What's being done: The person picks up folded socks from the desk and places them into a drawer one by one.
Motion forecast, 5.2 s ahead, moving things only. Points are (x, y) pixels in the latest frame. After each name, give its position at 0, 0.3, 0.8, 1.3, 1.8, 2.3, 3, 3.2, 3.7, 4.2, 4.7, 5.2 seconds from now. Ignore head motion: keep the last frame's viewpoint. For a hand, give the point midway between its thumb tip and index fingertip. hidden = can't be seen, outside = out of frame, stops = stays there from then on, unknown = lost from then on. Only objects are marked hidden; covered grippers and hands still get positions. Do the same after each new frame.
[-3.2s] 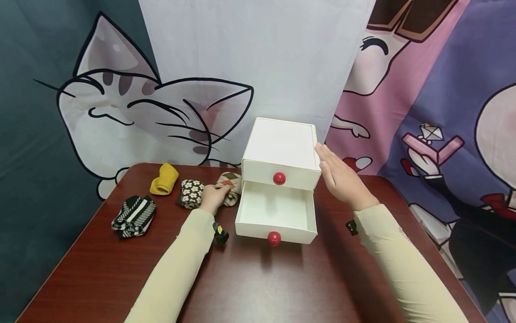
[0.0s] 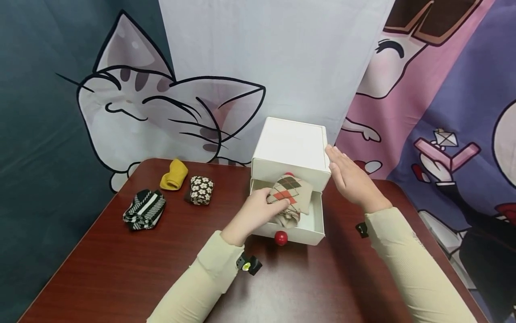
beige argyle socks: (289, 198) (296, 198) (307, 203) (306, 205) (307, 210) (302, 212) stops
left hand: (287, 203) (295, 207) (301, 214) (296, 212) (292, 212) (290, 208) (283, 204) (268, 197) (216, 182) (195, 181) (190, 184) (194, 189)

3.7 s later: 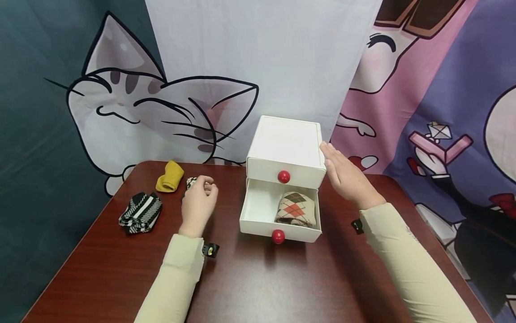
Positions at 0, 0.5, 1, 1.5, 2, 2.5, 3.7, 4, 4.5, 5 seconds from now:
dark floral socks: (191, 184) (191, 184) (200, 191) (200, 190) (202, 194) (211, 192) (235, 189) (249, 193) (262, 197) (267, 200)
left hand: (211, 183) (191, 183) (186, 185) (190, 190) (194, 191) (207, 190) (229, 186) (242, 190) (256, 196) (259, 204)

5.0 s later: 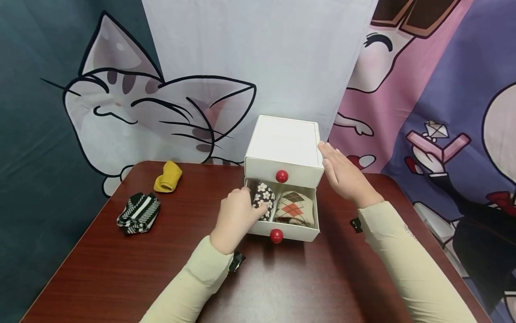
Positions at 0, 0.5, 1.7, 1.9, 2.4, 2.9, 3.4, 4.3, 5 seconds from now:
white drawer with red knob: (278, 227) (278, 227) (278, 227) (278, 227) (278, 227) (278, 222) (279, 211) (280, 192) (279, 192)
left hand: (257, 204) (258, 204) (264, 226) (267, 237) (275, 243) (277, 236) (277, 223) (279, 199) (276, 202)

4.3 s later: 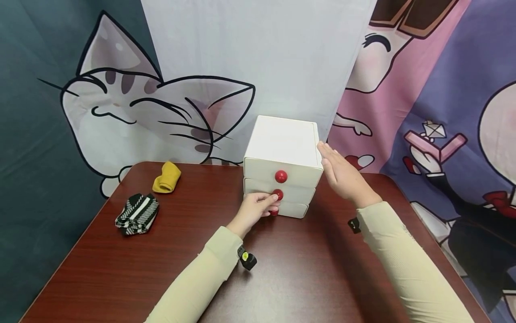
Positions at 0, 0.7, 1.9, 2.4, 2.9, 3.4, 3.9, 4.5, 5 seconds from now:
white drawer with red knob: (278, 210) (278, 210) (277, 209) (276, 211) (274, 223) (274, 231) (274, 238) (275, 244) (273, 245)
left hand: (279, 199) (275, 202) (273, 212) (275, 216) (273, 236) (273, 249) (273, 261) (274, 269) (270, 272)

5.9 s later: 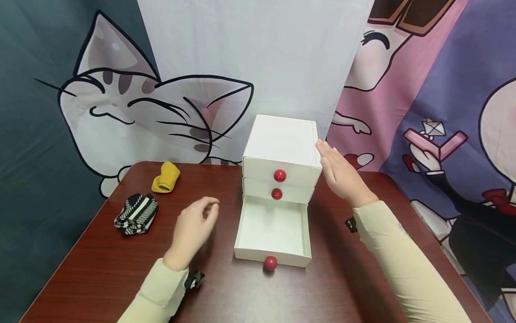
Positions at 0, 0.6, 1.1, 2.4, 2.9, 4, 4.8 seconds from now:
black and white striped socks: (136, 214) (136, 214) (144, 210) (146, 213) (159, 210) (207, 205) (250, 217)
left hand: (216, 205) (153, 193) (126, 202) (134, 212) (149, 207) (200, 201) (243, 213)

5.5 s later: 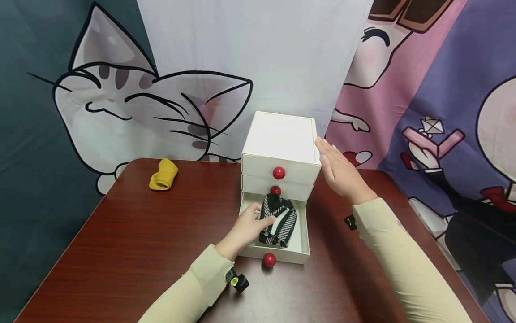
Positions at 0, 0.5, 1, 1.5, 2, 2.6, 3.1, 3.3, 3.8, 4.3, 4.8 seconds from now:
black and white striped socks: (278, 221) (284, 224) (283, 227) (288, 230) stops
left hand: (270, 217) (277, 222) (270, 214) (274, 219) (273, 224) (249, 199) (200, 173) (184, 168) (163, 166) (157, 172) (158, 177)

